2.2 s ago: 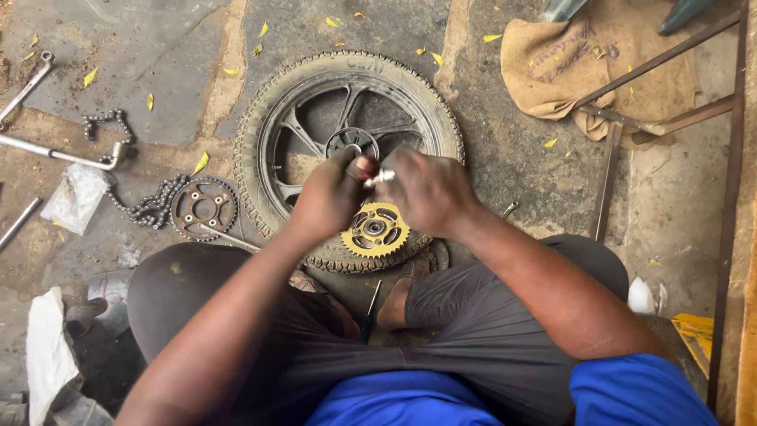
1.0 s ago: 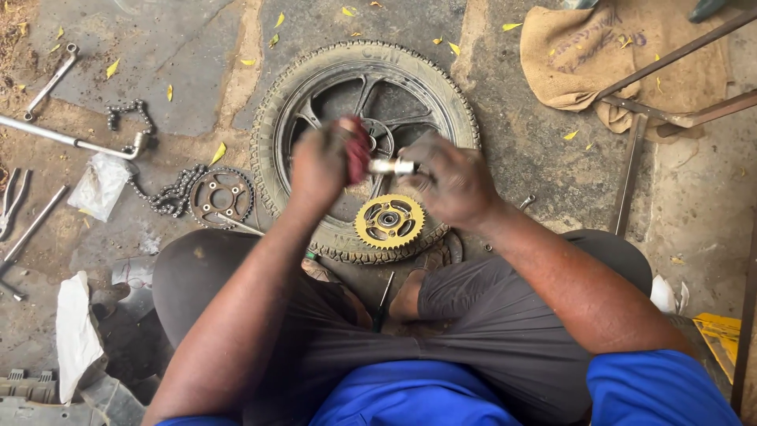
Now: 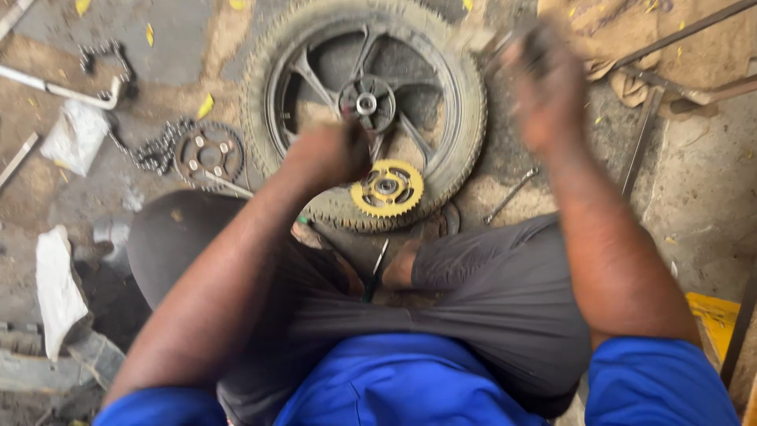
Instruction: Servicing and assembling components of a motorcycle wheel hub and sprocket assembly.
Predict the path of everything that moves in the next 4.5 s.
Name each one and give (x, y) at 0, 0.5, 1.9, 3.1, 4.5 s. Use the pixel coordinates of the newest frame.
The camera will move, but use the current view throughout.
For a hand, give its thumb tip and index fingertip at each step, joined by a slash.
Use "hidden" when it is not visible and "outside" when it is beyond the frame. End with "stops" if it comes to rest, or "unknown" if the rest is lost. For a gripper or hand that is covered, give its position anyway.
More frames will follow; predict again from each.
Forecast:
red cleaning rag: (354, 133) (376, 309) stops
gold sprocket with hub carrier: (387, 187) (393, 188) (285, 157) (369, 175) (321, 138)
metal axle sleeve: (487, 43) (474, 44) (339, 140) (392, 150) (379, 123)
left hand: (368, 142)/(359, 134) (402, 230)/(391, 190) (272, 93)/(295, 100) (358, 104)/(356, 84) (339, 130)/(341, 111)
right hand: (491, 53)/(487, 61) (512, 35)/(501, 38) (354, 160)/(337, 133) (421, 146)/(420, 114) (495, 81)/(498, 69)

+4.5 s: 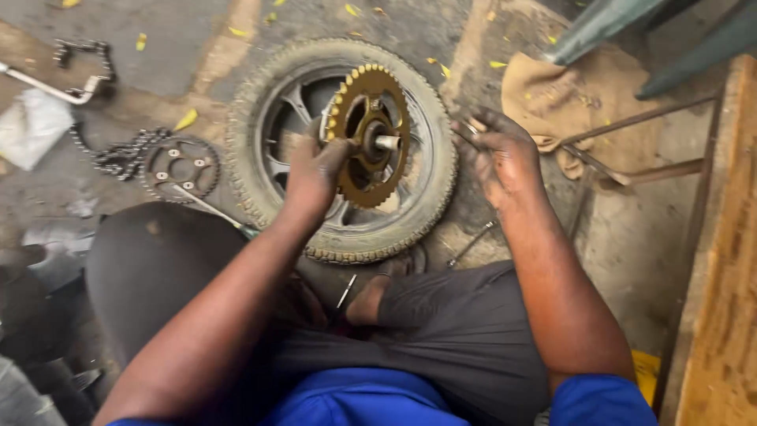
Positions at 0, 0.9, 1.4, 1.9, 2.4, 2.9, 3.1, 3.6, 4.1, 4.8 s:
gold sprocket with hub carrier: (368, 136) (376, 148) (382, 154) (383, 154) (383, 158) (379, 146) (384, 151) stops
metal axle sleeve: (386, 142) (394, 155) (402, 163) (403, 164) (398, 164) (400, 146) (405, 155) stops
small metal spacer ring: (475, 125) (410, 161) (394, 160) (393, 161) (391, 154) (389, 148) (395, 154) stops
left hand: (353, 141)/(351, 127) (363, 153)/(349, 131) (370, 159)/(351, 131) (371, 163)/(350, 136) (370, 159)/(355, 141) (349, 144)/(356, 142) (362, 150)/(362, 141) (369, 152)/(360, 136) (371, 155)/(356, 139) (365, 152)/(362, 138)
right hand: (482, 127)/(485, 119) (407, 177)/(408, 147) (398, 188)/(404, 147) (400, 177)/(401, 154) (398, 177)/(405, 170) (475, 123)/(466, 136) (397, 177)/(406, 147) (430, 155)/(430, 147) (438, 142)/(434, 125) (425, 159)/(428, 158)

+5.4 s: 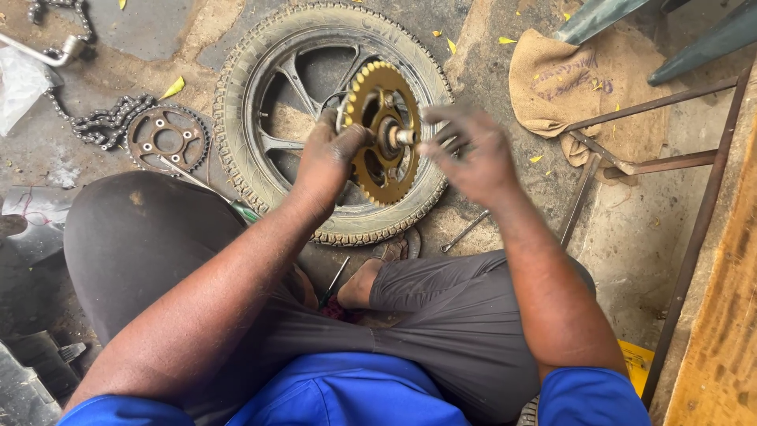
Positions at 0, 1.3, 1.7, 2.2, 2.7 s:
gold sprocket with hub carrier: (382, 133) (455, 153) (398, 128) hidden hidden
metal axle sleeve: (403, 137) (462, 169) (397, 140) hidden hidden
small metal spacer ring: (394, 136) (456, 165) hidden hidden hidden
left hand: (364, 133)/(361, 121) (421, 138)/(420, 101) (376, 93)/(361, 86) (319, 246)/(304, 257) (328, 341)/(334, 348)
right hand: (423, 145)/(426, 122) (497, 161)/(468, 134) (445, 157)/(434, 152) unknown

